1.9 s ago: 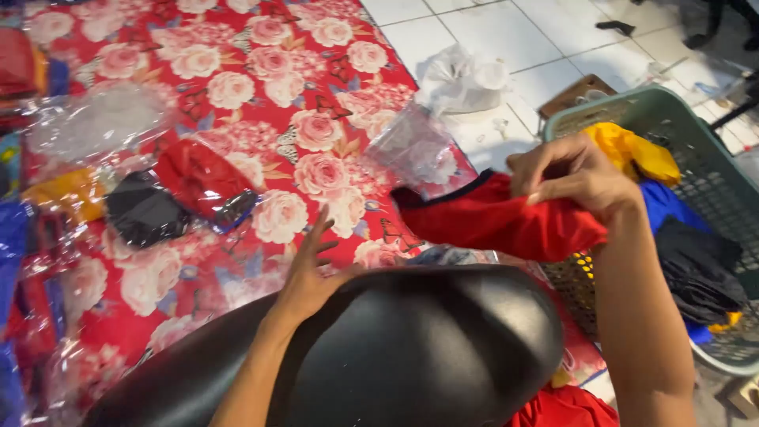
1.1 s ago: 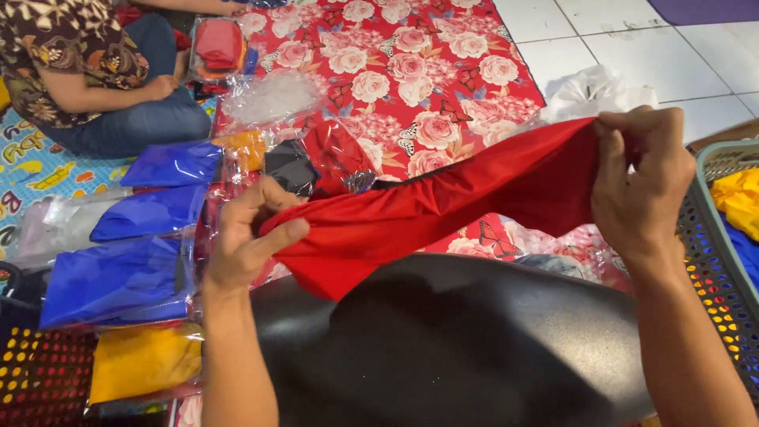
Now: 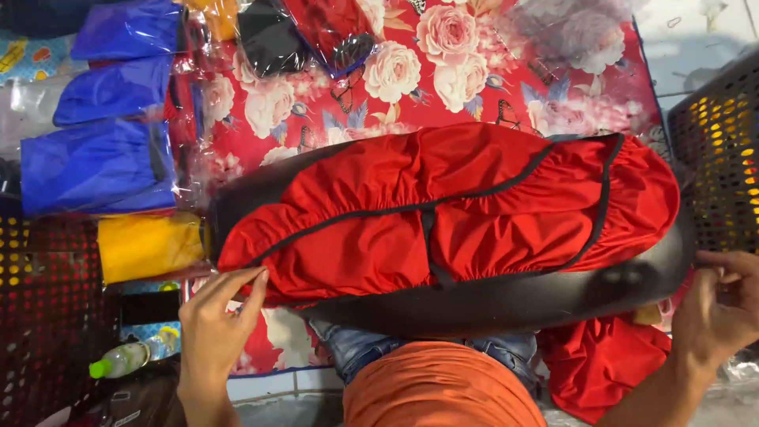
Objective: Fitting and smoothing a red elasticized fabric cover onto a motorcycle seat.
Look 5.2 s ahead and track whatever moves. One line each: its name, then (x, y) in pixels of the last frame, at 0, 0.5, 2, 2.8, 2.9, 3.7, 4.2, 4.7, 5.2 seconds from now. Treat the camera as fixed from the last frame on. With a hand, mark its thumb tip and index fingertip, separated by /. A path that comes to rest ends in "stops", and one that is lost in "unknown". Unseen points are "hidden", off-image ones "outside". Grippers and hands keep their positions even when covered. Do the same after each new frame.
red elasticized seat cover with black trim: (451, 213) (450, 211) (429, 198) (436, 209) (430, 217) (430, 216) (416, 183) (424, 194) (445, 203)
left hand: (263, 276)/(264, 271) (327, 388)/(326, 370) unknown
right hand: (712, 275)/(702, 260) (443, 216)/(432, 190) (434, 207)/(430, 188) (463, 207)/(461, 203) (466, 209)/(465, 208) (462, 245)/(475, 240) (637, 190)/(636, 166) (571, 258)/(619, 202) (425, 244)/(420, 241)

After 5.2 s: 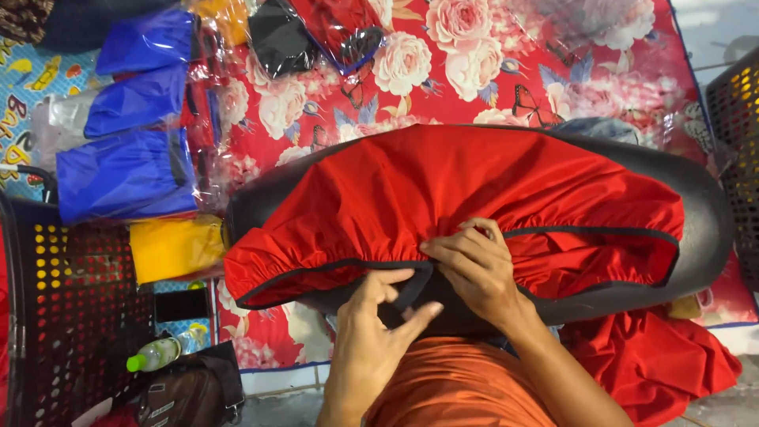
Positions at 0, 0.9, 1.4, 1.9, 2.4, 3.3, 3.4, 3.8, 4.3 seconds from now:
red elasticized seat cover with black trim: (451, 208) (441, 208) (441, 210) (435, 209) (439, 214) (444, 212) (445, 213) (439, 212) (434, 213)
left hand: (435, 308)/(409, 273) (404, 238)/(405, 251) (406, 277)/(406, 299) (407, 266)/(383, 309) (430, 284)/(416, 294) (393, 258)/(396, 274) (386, 258)/(389, 273) (393, 263)/(394, 275) (394, 262)/(404, 259)
right hand: (431, 250)/(426, 247) (441, 251)/(439, 264) (462, 242)/(469, 262) (449, 251)/(459, 271) (442, 253)/(448, 262) (540, 239)/(536, 258) (562, 236)/(557, 257) (449, 260)/(443, 258) (465, 248)/(461, 250)

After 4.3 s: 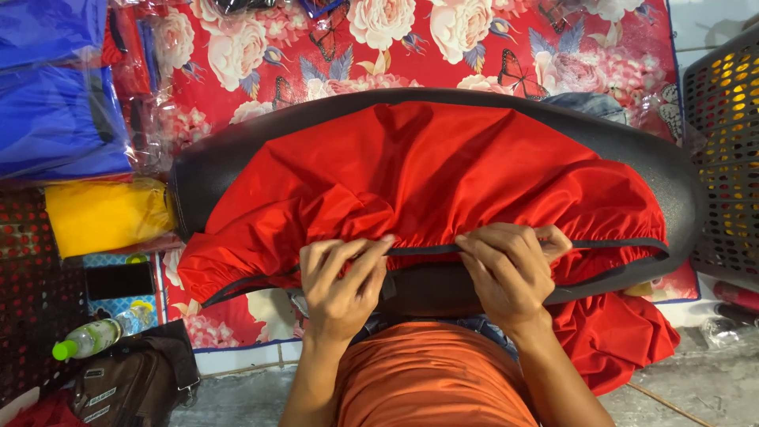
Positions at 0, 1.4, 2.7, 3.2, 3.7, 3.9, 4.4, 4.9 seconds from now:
red elasticized seat cover with black trim: (427, 192) (433, 208) (432, 214) (417, 213) (410, 214) (411, 210) (425, 217) (430, 219)
left hand: (377, 246)/(389, 244) (395, 269)/(387, 276) (370, 243)/(376, 256) (419, 256)/(417, 248) (394, 238)/(397, 240) (430, 258)/(427, 248) (387, 273)/(390, 296) (487, 259)/(488, 262)
right hand: (460, 234)/(456, 236) (481, 232)/(485, 248) (583, 242)/(577, 262) (498, 252)/(490, 242) (509, 239)/(503, 248) (503, 245)/(495, 236) (554, 244)/(552, 275) (529, 256)/(537, 281)

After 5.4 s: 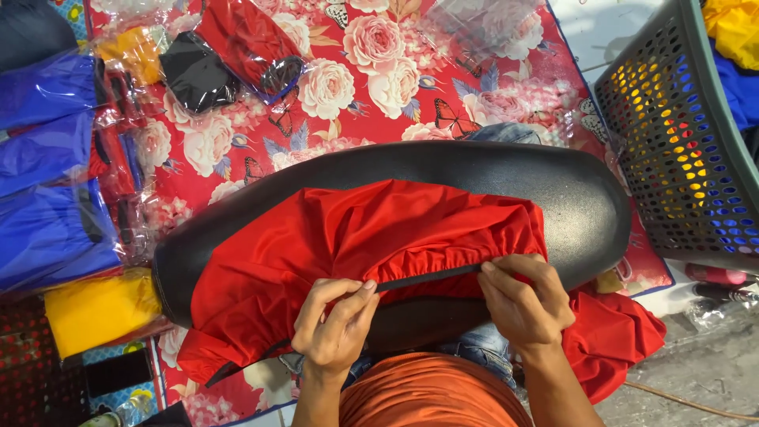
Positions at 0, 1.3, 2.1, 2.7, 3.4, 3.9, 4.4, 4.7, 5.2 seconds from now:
red elasticized seat cover with black trim: (362, 261) (323, 276) (333, 269) (350, 276) (341, 280) (354, 276) stops
left hand: (372, 276)/(370, 286) (367, 301)/(367, 286) (428, 291)/(406, 282) (352, 258)/(349, 270) (364, 268)/(364, 273) (347, 261)/(351, 273) (318, 282)/(328, 286) (414, 330)/(375, 334) (400, 263)/(399, 270)
right hand: (483, 258)/(489, 270) (446, 286)/(434, 282) (478, 245)/(479, 269) (507, 233)/(513, 242) (466, 290)/(462, 293) (497, 244)/(501, 262) (496, 244)/(508, 267) (504, 238)/(511, 261) (481, 251)/(484, 259)

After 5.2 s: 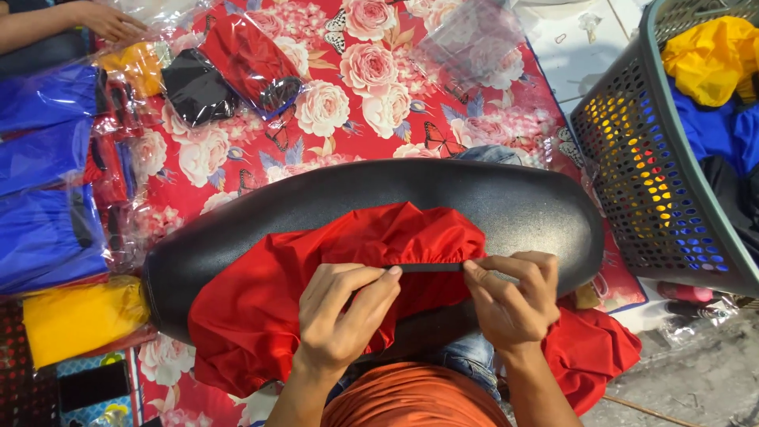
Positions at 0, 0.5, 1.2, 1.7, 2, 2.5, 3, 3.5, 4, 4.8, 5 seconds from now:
red elasticized seat cover with black trim: (344, 279) (454, 265) (397, 298) (408, 301) (409, 293) (411, 290) (418, 289) (409, 296) (395, 292) (384, 294) (380, 295)
left hand: (393, 267)/(392, 274) (384, 305)/(375, 303) (304, 288)/(304, 289) (354, 296)/(361, 300) (351, 293)/(355, 294) (348, 310)/(326, 292) (407, 276)/(408, 280) (361, 285)/(355, 292) (350, 312)/(348, 311) (353, 317)/(353, 317) (290, 300)/(313, 314)
right hand: (467, 259)/(470, 267) (630, 234)/(617, 250) (507, 257)/(509, 269) (472, 282)/(485, 299) (472, 273)/(473, 285) (483, 270)/(486, 290) (448, 282)/(459, 297) (474, 268)/(475, 280) (439, 267)/(439, 265) (412, 301)/(405, 298) (428, 281)/(430, 280)

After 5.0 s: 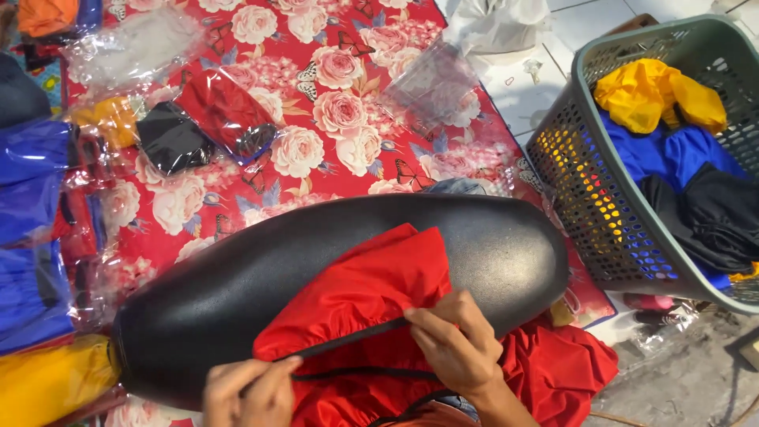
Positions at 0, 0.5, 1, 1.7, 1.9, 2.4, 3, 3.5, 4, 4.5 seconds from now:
red elasticized seat cover with black trim: (362, 330) (368, 325) (371, 320) (387, 325) (384, 325) (385, 323) (383, 316) (384, 318) (419, 298) (401, 328)
left hand: (272, 344)/(296, 356) (369, 313)/(370, 314) (343, 311)/(341, 321) (316, 330)/(314, 340) (345, 326)/(341, 311) (329, 308)/(323, 315) (375, 329)/(348, 327) (360, 295)/(361, 304) (332, 327)/(330, 332) (330, 320)/(336, 339)
right hand: (407, 311)/(409, 310) (405, 312)/(411, 320) (457, 277)/(464, 293) (475, 279)/(478, 294) (436, 288)/(435, 280) (429, 287)/(429, 296) (430, 291)/(434, 307) (446, 295)/(446, 298) (523, 264)/(520, 283) (451, 311)/(456, 326)

